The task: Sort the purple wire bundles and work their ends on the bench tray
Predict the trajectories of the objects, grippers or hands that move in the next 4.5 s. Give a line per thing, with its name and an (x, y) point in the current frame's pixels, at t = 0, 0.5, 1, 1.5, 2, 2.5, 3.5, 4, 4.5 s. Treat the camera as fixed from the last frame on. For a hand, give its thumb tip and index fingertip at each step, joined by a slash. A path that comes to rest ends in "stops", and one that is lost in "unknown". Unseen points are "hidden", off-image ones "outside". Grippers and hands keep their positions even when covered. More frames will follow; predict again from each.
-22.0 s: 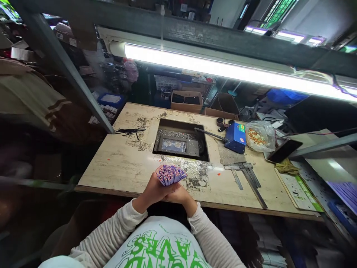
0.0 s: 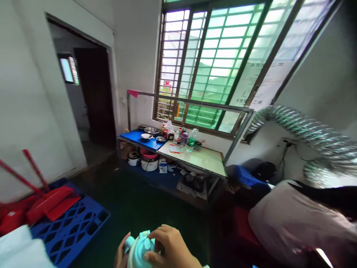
cream and light blue water bottle: (139, 255) (170, 172) (189, 153) (196, 141) (198, 141) (200, 145) (199, 141) (197, 143) (196, 143)
small light blue bottle cap: (147, 245) (172, 175) (189, 153) (199, 141) (202, 142) (203, 146) (202, 138) (212, 133) (210, 152)
right hand: (140, 264)/(146, 246) (167, 179)/(173, 178) (190, 148)/(193, 151) (198, 136)/(200, 139) (198, 140)/(203, 138) (209, 136)/(211, 137) (202, 139)/(201, 138) (212, 134)/(213, 133) (208, 152)/(210, 154)

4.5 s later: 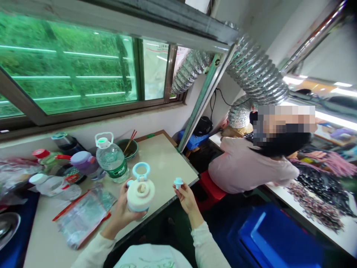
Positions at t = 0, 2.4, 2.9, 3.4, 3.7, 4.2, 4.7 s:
cream and light blue water bottle: (140, 196) hidden hidden (146, 183) (146, 183) (145, 184) (143, 183)
small light blue bottle cap: (178, 182) hidden hidden (143, 204) (115, 204) (130, 192) (132, 192)
black electric kettle: (204, 126) (207, 120) (210, 119) (212, 153) (183, 170) (173, 171) (169, 170)
right hand: (179, 188)/(180, 182) (214, 114)/(215, 115) (221, 119)/(223, 120) (225, 157)/(228, 155) (199, 171)/(200, 168) (188, 175)/(192, 170) (137, 196)/(144, 167)

